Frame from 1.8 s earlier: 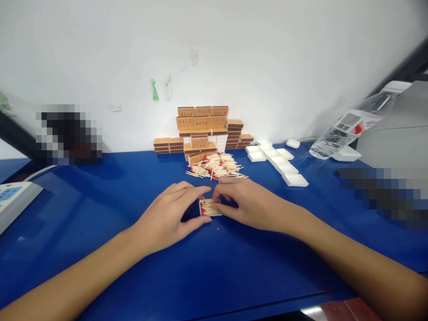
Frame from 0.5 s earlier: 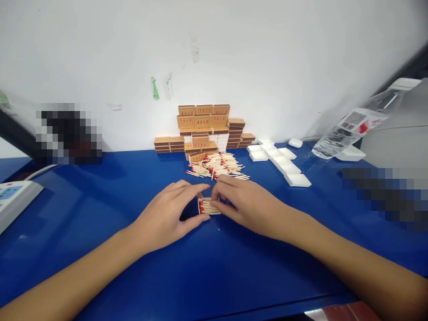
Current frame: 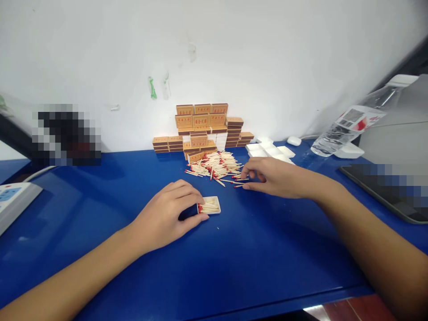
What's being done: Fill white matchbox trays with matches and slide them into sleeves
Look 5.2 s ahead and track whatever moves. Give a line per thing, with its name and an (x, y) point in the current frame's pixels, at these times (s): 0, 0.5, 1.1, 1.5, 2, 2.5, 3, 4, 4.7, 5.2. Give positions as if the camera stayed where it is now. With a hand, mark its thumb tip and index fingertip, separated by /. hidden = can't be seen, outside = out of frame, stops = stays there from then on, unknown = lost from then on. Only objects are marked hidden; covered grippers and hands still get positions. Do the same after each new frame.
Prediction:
red-tipped match: (239, 185) (238, 186) (236, 188) (231, 187) (211, 202) hidden hidden hidden hidden hidden
left hand: (208, 215)/(207, 207) (208, 215)/(209, 203) (206, 215)/(209, 194) (206, 214)/(210, 187) (209, 217)/(214, 185) (208, 217)/(212, 185) stops
right hand: (244, 186)/(246, 181) (239, 185)/(245, 190) (240, 187)/(243, 188) (233, 186)/(239, 192) (215, 200)/(219, 203) (212, 205)/(215, 206) (214, 201)/(215, 205) (212, 207)/(212, 210) (210, 188)/(221, 189) (223, 189)/(224, 194)

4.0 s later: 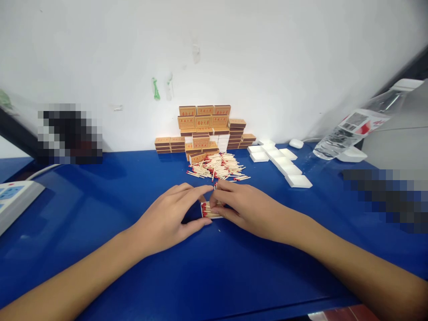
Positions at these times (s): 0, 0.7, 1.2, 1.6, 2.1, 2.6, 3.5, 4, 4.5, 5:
red-tipped match: hidden (216, 188) (220, 190) (217, 195) (211, 205) hidden hidden hidden hidden hidden
red-tipped match: hidden hidden (220, 182) (220, 182) (220, 182) (220, 182) (221, 184) (217, 183) (217, 186) (207, 207)
left hand: (209, 220)/(215, 188) (204, 212)/(213, 184) (205, 214)/(213, 187) (206, 214)/(212, 186) (207, 215)/(212, 187) (207, 216)/(212, 188) (206, 219)/(204, 205) stops
right hand: (214, 208)/(214, 211) (212, 189)/(223, 191) (225, 190)/(226, 195) (224, 193)/(226, 197) (220, 202)/(221, 204) (232, 181)/(236, 187) (224, 187)/(220, 189) (217, 180)/(218, 183) (218, 181)/(219, 187) (213, 203)/(214, 209)

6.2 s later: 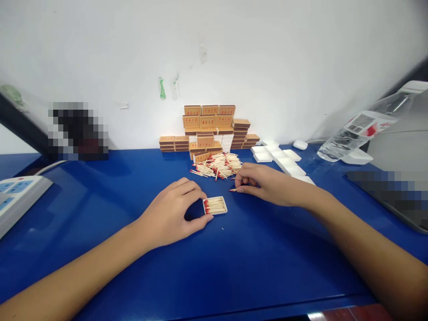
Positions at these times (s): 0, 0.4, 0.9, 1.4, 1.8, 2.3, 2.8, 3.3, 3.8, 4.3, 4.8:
red-tipped match: (235, 190) (225, 195) (216, 207) hidden hidden hidden hidden hidden hidden hidden hidden
red-tipped match: hidden hidden hidden hidden (248, 179) (248, 179) (243, 186) (232, 189) (214, 208) hidden hidden
right hand: (237, 188)/(240, 191) (229, 192)/(234, 198) (225, 205)/(224, 209) (219, 211)/(214, 215) (225, 206)/(217, 211) (251, 180)/(248, 179) (245, 184)/(250, 189) (233, 194)/(241, 196) (215, 213)/(223, 213) (222, 209)/(223, 214) (227, 213)/(209, 218)

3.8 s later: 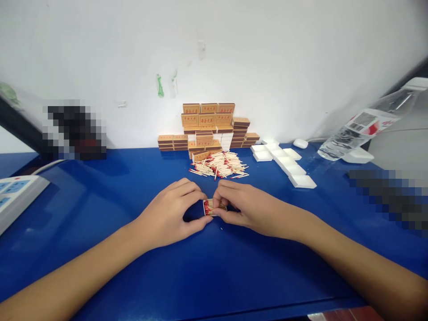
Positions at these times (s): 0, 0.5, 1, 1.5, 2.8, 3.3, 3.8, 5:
red-tipped match: hidden hidden hidden hidden (216, 172) (218, 173) (211, 200) hidden
right hand: (214, 213)/(222, 212) (221, 209)/(222, 214) (226, 212)/(207, 217) (229, 213)/(214, 221) (222, 172)/(214, 174) (221, 174)/(219, 177) (218, 198)/(213, 202) (226, 198)/(230, 202)

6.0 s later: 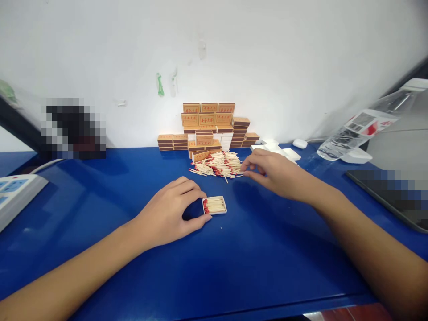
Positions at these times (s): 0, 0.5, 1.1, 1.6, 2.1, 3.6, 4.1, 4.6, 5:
red-tipped match: (239, 173) (234, 181) (214, 203) hidden hidden hidden hidden hidden hidden
red-tipped match: hidden hidden (211, 188) (210, 188) (213, 199) hidden hidden hidden hidden
red-tipped match: hidden hidden hidden hidden hidden (221, 178) (223, 181) (214, 196) (213, 203)
right hand: (245, 172)/(245, 174) (239, 180)/(243, 185) (223, 201)/(226, 207) (209, 189)/(215, 191) (217, 196)/(222, 200) (222, 204)/(223, 208) (230, 181)/(233, 184) (221, 193)/(224, 197) (221, 203)/(222, 205)

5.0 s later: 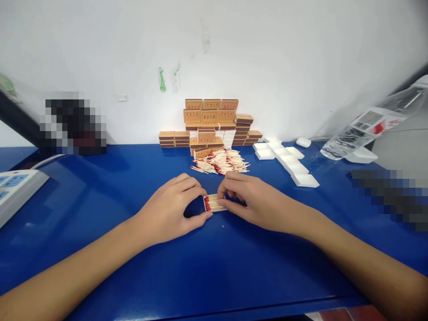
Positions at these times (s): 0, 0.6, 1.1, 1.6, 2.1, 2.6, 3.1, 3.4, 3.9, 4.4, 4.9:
white matchbox tray: (215, 203) (215, 203) (215, 203) (215, 203) (215, 203) (215, 203) (215, 203) (215, 203) (215, 203) (227, 183) (227, 177)
orange matchbox sleeve: (255, 133) (255, 133) (255, 133) (255, 133) (255, 133) (255, 133) (255, 133) (262, 126) (205, 176) (198, 174) (202, 179)
left hand: (210, 212)/(209, 201) (210, 211)/(208, 199) (209, 211)/(208, 200) (209, 212)/(208, 199) (208, 212)/(208, 199) (208, 212)/(209, 199) (209, 208)/(208, 195) (207, 197)/(202, 174) (201, 189)/(202, 170) (196, 183)/(197, 164) (198, 188)/(203, 169)
right hand: (222, 201)/(223, 203) (224, 204)/(218, 209) (224, 210)/(215, 216) (223, 205)/(213, 208) (223, 206)/(214, 212) (224, 207)/(213, 211) (259, 128)/(267, 135) (260, 124)/(271, 130) (217, 175)/(219, 182) (229, 193)/(226, 181) (231, 188)/(224, 173)

